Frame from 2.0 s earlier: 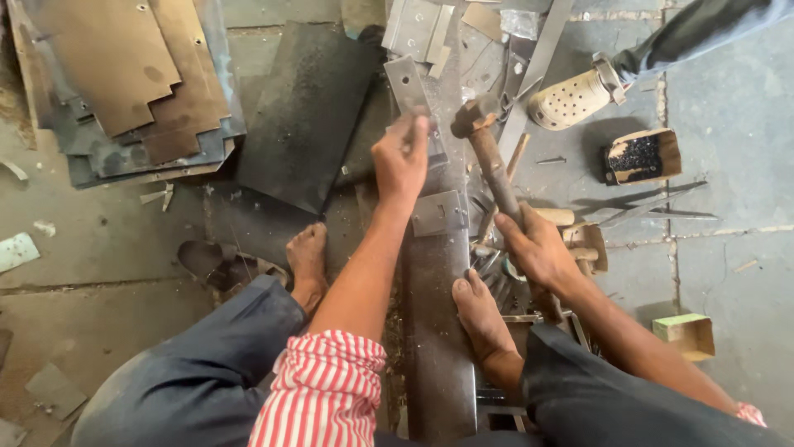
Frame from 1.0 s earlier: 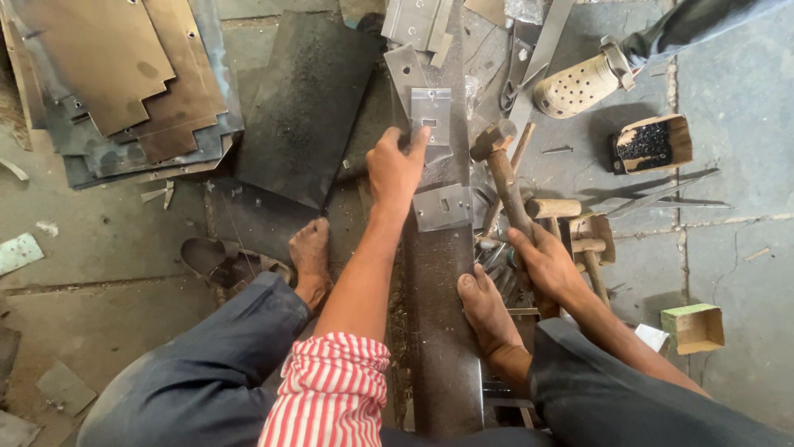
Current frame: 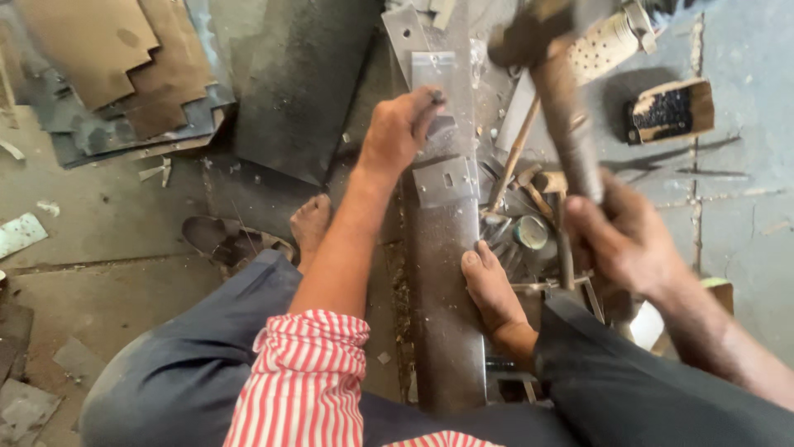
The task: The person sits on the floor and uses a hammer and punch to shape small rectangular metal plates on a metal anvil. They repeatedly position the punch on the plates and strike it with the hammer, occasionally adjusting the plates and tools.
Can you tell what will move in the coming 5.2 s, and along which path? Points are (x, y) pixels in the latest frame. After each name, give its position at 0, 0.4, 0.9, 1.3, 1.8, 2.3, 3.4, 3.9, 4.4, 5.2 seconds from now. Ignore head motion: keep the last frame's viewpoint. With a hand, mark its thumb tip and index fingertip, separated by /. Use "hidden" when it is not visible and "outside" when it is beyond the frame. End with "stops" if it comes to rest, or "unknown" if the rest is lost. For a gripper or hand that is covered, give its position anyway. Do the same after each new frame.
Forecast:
heavy hammer with dark handle: (564, 118) (582, 99) (644, 74) (525, 149) (491, 150) (523, 156) hidden hidden hidden hidden
small steel punch: (435, 101) (434, 97) (436, 98) (435, 98) (435, 102) (363, 67) (422, 251) (382, 196) (375, 138) (385, 195)
flat steel bar with hole: (407, 37) (407, 37) (407, 37) (407, 37) (407, 37) (407, 37) (466, 75) (509, 146) hidden hidden
slotted metal plate: (434, 79) (434, 79) (434, 79) (434, 79) (434, 79) (434, 79) (447, 241) (424, 244) stops
slotted metal plate: (444, 181) (444, 181) (444, 181) (444, 181) (444, 181) (444, 181) (444, 181) (423, 185) (424, 112) (424, 112)
slotted metal plate: hidden hidden hidden hidden hidden hidden hidden hidden (442, 187) (448, 154)
left hand: (438, 105)/(437, 91) (434, 103)/(434, 87) (435, 107)/(439, 94) (440, 103)/(439, 86) (439, 101)/(436, 87) (392, 93)/(390, 84) (430, 248)/(422, 234) (408, 211)/(396, 162) (407, 153)/(378, 107) (411, 215)/(394, 178)
right hand: (572, 204)/(567, 195) (596, 184)/(597, 198) (614, 163)/(610, 191) (540, 203)/(549, 204) (504, 194)/(507, 196) (522, 206)/(533, 200) (415, 131)/(435, 67) (481, 179)/(506, 169) (462, 200)/(475, 162) (456, 177)/(462, 128)

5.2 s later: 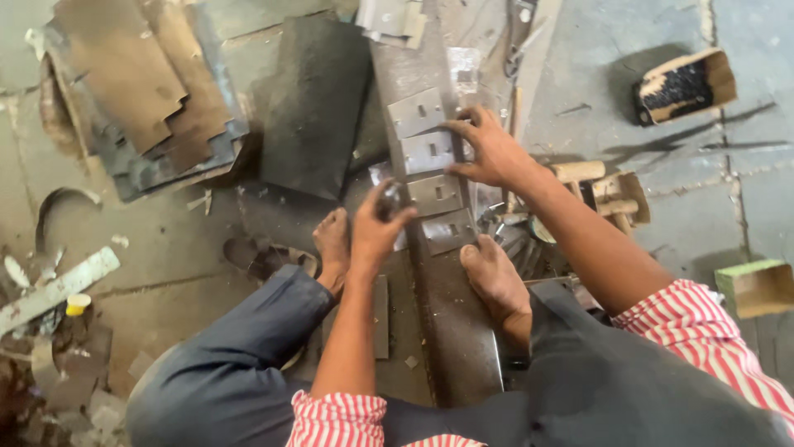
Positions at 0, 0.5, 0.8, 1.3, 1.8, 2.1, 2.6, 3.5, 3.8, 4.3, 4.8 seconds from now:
small steel punch: (390, 199) (399, 231) (387, 246) (404, 261) (464, 246) (477, 224) (394, 263) (382, 288) (421, 318) (353, 226) (389, 154)
slotted metal plate: (428, 151) (405, 186) stops
left hand: (415, 213)/(395, 181) (423, 229)/(414, 213) (406, 249)/(398, 236) (421, 256)/(412, 243) (482, 243)/(473, 220) (490, 220)/(487, 223) (412, 254)/(405, 252) (398, 282)/(398, 270) (425, 301)/(431, 296) (352, 226)/(348, 207) (395, 150)/(392, 145)
right hand: (450, 170)/(448, 122) (576, 208)/(574, 203) (587, 248)/(592, 226) (504, 246)/(503, 238) (544, 214)/(550, 204) (535, 221)/(538, 206) (442, 279)/(442, 261) (451, 291)/(450, 282) (488, 335)/(489, 325) (629, 392)/(630, 378) (664, 350)/(665, 347)

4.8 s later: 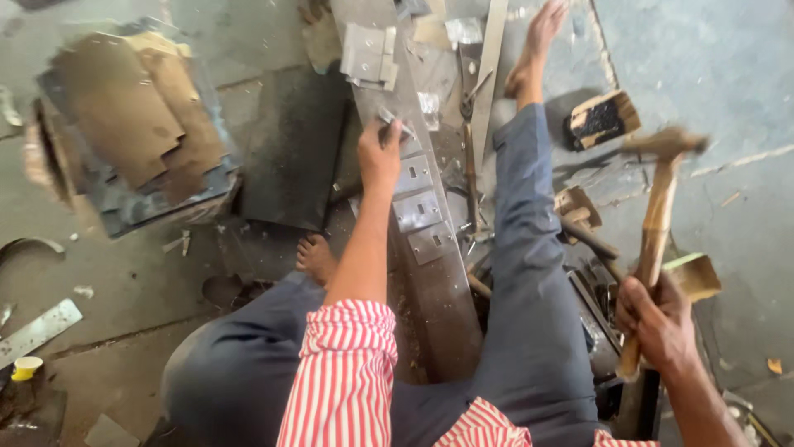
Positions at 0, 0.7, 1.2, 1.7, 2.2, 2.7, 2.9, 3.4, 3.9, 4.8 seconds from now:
ball-peen hammer with light wooden handle: (656, 223) (656, 100) (649, 116) (524, 146) (492, 139) (617, 158) (585, 164) (613, 87) (532, 138) (537, 148)
small steel punch: (392, 124) (402, 98) (406, 99) (360, 90) (366, 96) (360, 99) (368, 102) (375, 102) (402, 110) (409, 123)
left hand: (398, 119)/(394, 117) (416, 106)/(412, 92) (422, 113)/(411, 101) (374, 92)/(367, 82) (376, 105)/(371, 94) (374, 105)/(371, 94) (377, 107)/(372, 94) (382, 113)/(380, 98) (405, 110)/(403, 101) (418, 131)/(416, 117)
right hand: (625, 279)/(625, 279) (604, 201)/(593, 189) (547, 184)/(545, 193) (533, 203)/(538, 212) (516, 196)/(521, 206) (645, 151)/(626, 151) (624, 134)/(615, 160) (526, 150)/(533, 162) (537, 197)/(542, 206) (547, 214)/(546, 212)

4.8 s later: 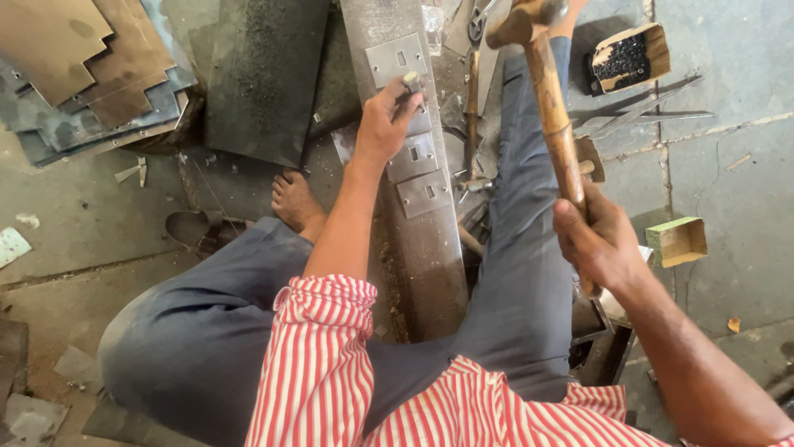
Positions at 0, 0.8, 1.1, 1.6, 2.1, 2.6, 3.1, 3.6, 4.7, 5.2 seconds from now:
ball-peen hammer with light wooden handle: (556, 127) (711, 237) (535, 120) (549, 118) (528, 132) (610, 86) (624, 82) (536, 134) (636, 116) (541, 127)
small steel punch: (409, 87) (424, 97) (418, 101) (376, 80) (363, 84) (381, 90) (382, 93) (384, 101) (412, 115) (418, 108)
left hand: (420, 97)/(418, 80) (424, 106)/(424, 85) (425, 101)/(420, 81) (397, 86)/(389, 72) (368, 88)/(368, 75) (385, 101)/(378, 81) (385, 108)/(382, 87) (392, 98)/(389, 84) (422, 125)/(420, 109) (432, 124)/(422, 103)
right hand: (560, 204)/(557, 199) (707, 247)/(673, 223) (562, 185)/(571, 199) (553, 186)/(556, 199) (536, 195)/(538, 207) (585, 179)/(576, 188) (538, 155)/(543, 164) (540, 194)/(546, 203) (627, 213)/(617, 219) (562, 220)/(563, 219)

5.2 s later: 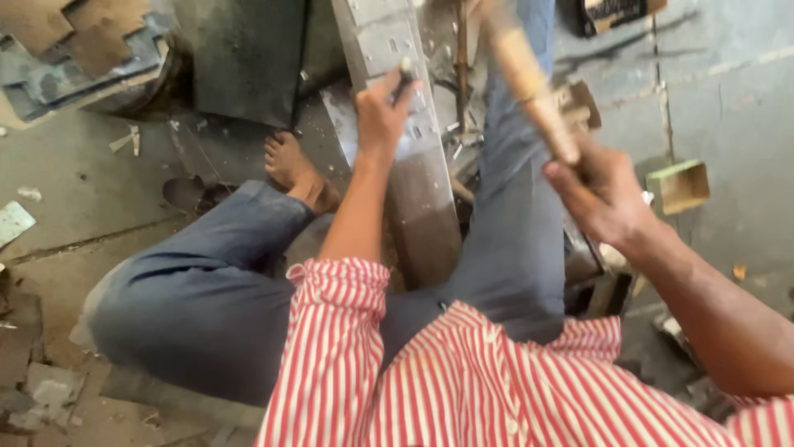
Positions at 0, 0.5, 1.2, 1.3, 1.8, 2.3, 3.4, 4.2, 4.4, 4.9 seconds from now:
ball-peen hammer with light wooden handle: (527, 84) (535, 120) (510, 130) (507, 124) (446, 119) (464, 112) (544, 148) (694, 166) (492, 149) (525, 150)
small steel punch: (404, 75) (363, 87) (357, 93) (359, 97) (368, 96) (366, 97) (414, 113) (406, 120) (401, 122) (359, 115)
left hand: (419, 90)/(409, 70) (385, 86)/(375, 71) (365, 100)/(359, 84) (370, 106)/(362, 87) (373, 104)/(365, 82) (371, 104)/(368, 80) (421, 123)/(417, 104) (417, 126)/(405, 107) (414, 120)/(403, 102) (367, 121)/(359, 107)
right hand: (550, 178)/(552, 179) (543, 187)/(550, 201) (521, 196)/(525, 206) (523, 192)/(526, 202) (488, 165)/(494, 163) (496, 173)/(504, 174) (548, 208)/(552, 219) (560, 199)/(559, 205) (530, 205)/(537, 200) (535, 211)/(539, 221)

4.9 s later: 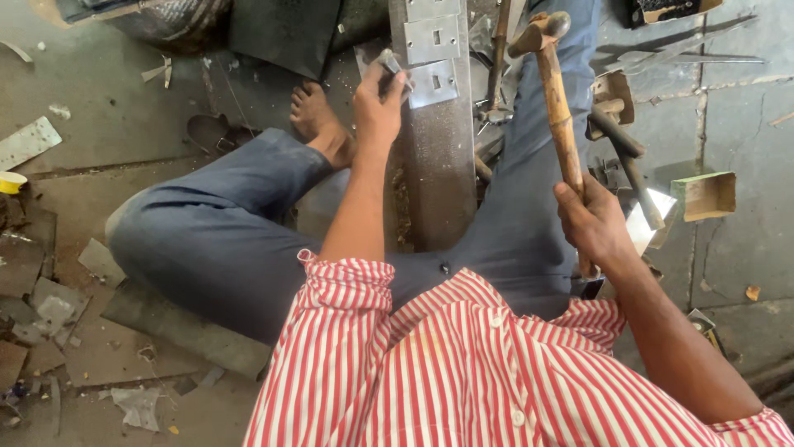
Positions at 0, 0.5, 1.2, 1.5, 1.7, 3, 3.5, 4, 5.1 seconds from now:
heavy hammer with dark handle: (483, 169) (483, 169) (483, 169) (483, 169) (483, 169) (483, 169) (519, 145) (587, 102) (470, 87)
ball-peen hammer with light wooden handle: (561, 122) (542, 124) (705, 145) (687, 138) (487, 89) hidden hidden hidden hidden
small steel punch: (395, 67) (396, 67) (394, 71) (404, 74) (409, 75) hidden hidden hidden hidden
left hand: (401, 74)/(396, 59) (406, 79)/(402, 59) (405, 81)/(399, 61) (409, 81)/(403, 60) (414, 78)/(406, 57) (416, 99)/(397, 84) (425, 110)/(381, 109) (432, 100)/(405, 105) (435, 97)/(388, 93)
right hand: (561, 187)/(563, 198) (547, 187)/(548, 198) (680, 118)/(652, 115) (544, 145)/(546, 145) (538, 143)/(545, 148) (522, 203)/(527, 203) (526, 202)/(531, 203) (590, 152)/(593, 153) (495, 129)/(510, 120)

